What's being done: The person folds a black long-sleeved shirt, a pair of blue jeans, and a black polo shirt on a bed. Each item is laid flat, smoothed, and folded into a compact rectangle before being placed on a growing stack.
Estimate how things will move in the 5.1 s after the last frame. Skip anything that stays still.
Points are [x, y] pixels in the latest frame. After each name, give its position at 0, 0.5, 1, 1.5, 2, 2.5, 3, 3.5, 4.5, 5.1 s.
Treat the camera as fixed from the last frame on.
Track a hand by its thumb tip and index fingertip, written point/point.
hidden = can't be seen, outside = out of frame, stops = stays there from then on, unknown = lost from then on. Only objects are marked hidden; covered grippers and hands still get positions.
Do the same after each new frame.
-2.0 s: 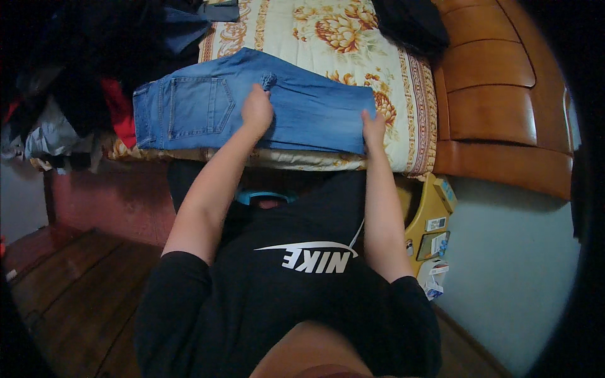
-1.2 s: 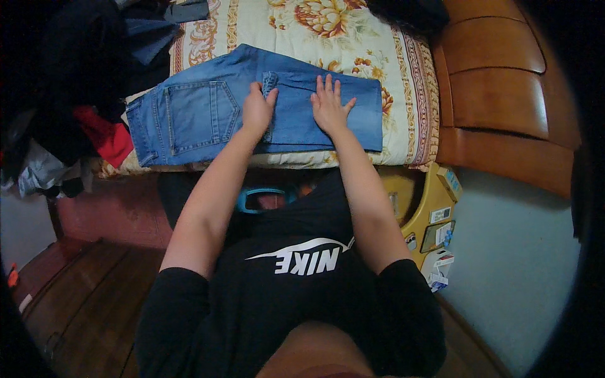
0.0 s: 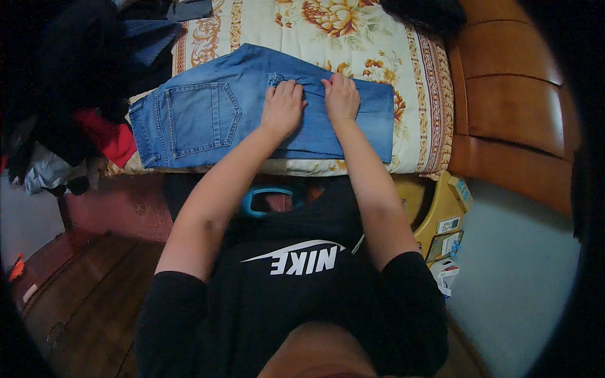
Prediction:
blue jeans: [259, 109] [257, 112] [254, 109] [256, 106] [249, 108] [253, 108] [252, 108] [334, 112] [293, 116] [293, 119]
left hand: [305, 106]/[301, 94] [304, 116]/[296, 90] [291, 152]/[290, 125] [174, 141]/[173, 142] [150, 142]/[159, 131] [146, 142]/[156, 128] [134, 136]/[145, 120] [381, 135]/[393, 115] [239, 122]/[222, 117] [256, 73]/[243, 53]
right hand: [322, 85]/[333, 84] [314, 110]/[324, 90] unknown

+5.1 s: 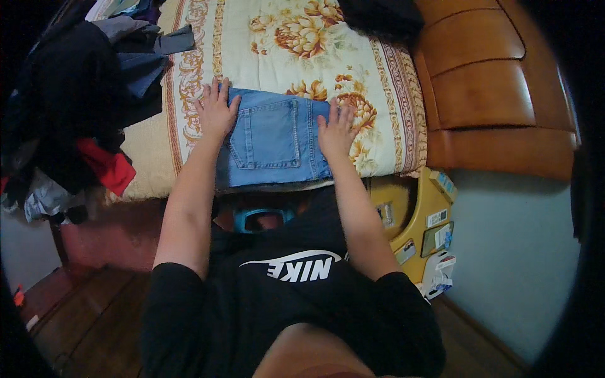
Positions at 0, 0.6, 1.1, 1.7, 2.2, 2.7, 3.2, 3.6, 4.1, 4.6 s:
blue jeans: [276, 137] [276, 138] [274, 139] [256, 47] [261, 121] [265, 120] [262, 126] [264, 132] [277, 150] [401, 1]
left hand: [238, 98]/[226, 80] [236, 172]/[226, 152] [234, 109]/[210, 93] [189, 96]/[183, 71] [285, 197]/[293, 182] [216, 131]/[208, 132] [223, 117]/[214, 123] [231, 143]/[223, 144] [232, 123]/[244, 127] outside
right hand: [317, 119]/[331, 100] [305, 162]/[320, 141] [318, 113]/[325, 97] [349, 44]/[343, 19] [325, 90]/[325, 81] [307, 70]/[320, 64] [273, 99]/[278, 78] [300, 139]/[321, 124] [331, 170]/[321, 160] [464, 65]/[445, 43]

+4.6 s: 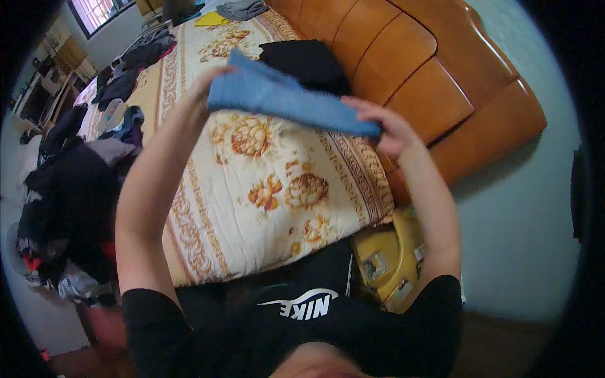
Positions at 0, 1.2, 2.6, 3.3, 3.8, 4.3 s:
blue jeans: [284, 98] [316, 68] stops
black trousers: [76, 189] [76, 189] [66, 185] [250, 233] [239, 245] [205, 249]
left hand: [238, 71]/[246, 75] [247, 120]/[246, 111] [137, 175]/[140, 169] [273, 278]/[268, 259] [225, 262]/[244, 254] [222, 268]/[226, 259]
right hand: [362, 117]/[345, 103] [304, 140]/[303, 135] [234, 230]/[237, 209] [328, 214]/[312, 213] [310, 226]/[299, 219] [260, 266]/[270, 240]

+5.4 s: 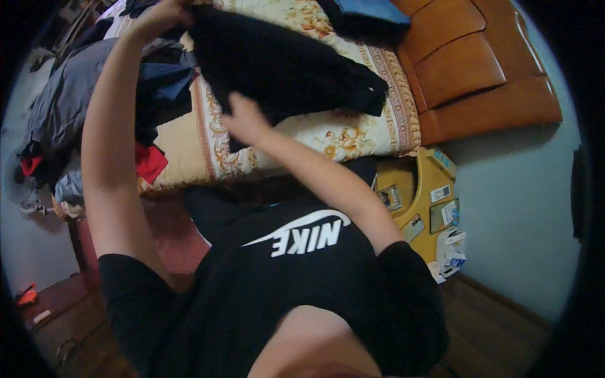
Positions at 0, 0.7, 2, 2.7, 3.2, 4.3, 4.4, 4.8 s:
black trousers: [279, 71] [233, 116] [238, 132] [270, 124] [275, 131] stops
left hand: [193, 22]/outside [212, 160]/[212, 145] [178, 173]/[180, 160] [214, 162]/[220, 150] [222, 172]/[224, 163] [213, 104]/[212, 97] [207, 98]/[208, 86] [196, 82]/[194, 73]
right hand: [227, 117]/[232, 101] [340, 91]/[329, 75] [354, 141]/[349, 132] [379, 129]/[378, 125] [383, 144]/[382, 142] [354, 102]/[364, 92] [335, 101]/[344, 90] [359, 48]/[359, 38]

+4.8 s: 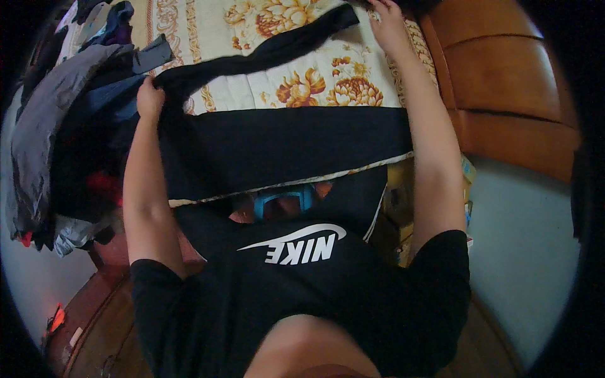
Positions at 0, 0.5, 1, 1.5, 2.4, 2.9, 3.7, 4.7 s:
black trousers: [260, 142] [279, 136] [268, 131] [265, 133] [247, 141] [253, 139] [242, 141] [240, 135]
left hand: [159, 85]/[155, 74] [232, 112]/[229, 108] [239, 175]/[233, 159] [227, 184]/[231, 168] [182, 190]/[174, 184] [219, 165]/[215, 156] [207, 139]/[193, 122] unknown
right hand: [375, 19]/[374, 5] [399, 102]/[405, 97] [409, 122]/[418, 122] [422, 121]/[427, 117] [397, 138]/[407, 135] [340, 131]/[349, 117] [259, 133]/[268, 106] [407, 122]/[426, 116]

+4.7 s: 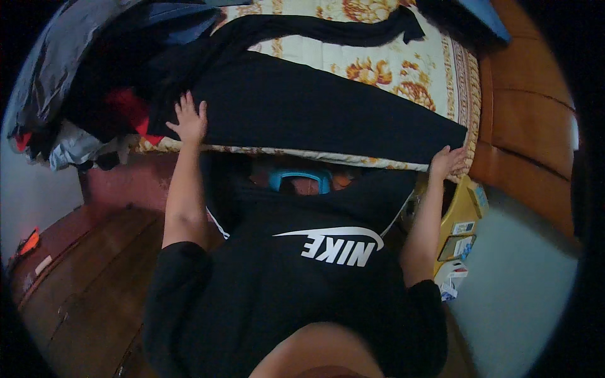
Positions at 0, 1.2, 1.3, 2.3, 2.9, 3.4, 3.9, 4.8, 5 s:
black trousers: [284, 102] [295, 93] [296, 94] [305, 111] [304, 94] [334, 104] [334, 113] [342, 110] [344, 111]
right hand: [444, 142]/[462, 142] [469, 53]/[469, 52] [476, 63]/[476, 62] [430, 124]/[437, 115] [461, 67]/[467, 64] [453, 139]/[459, 130] [438, 162]/[441, 156] [454, 129]/[451, 131] [454, 129]/[450, 128]

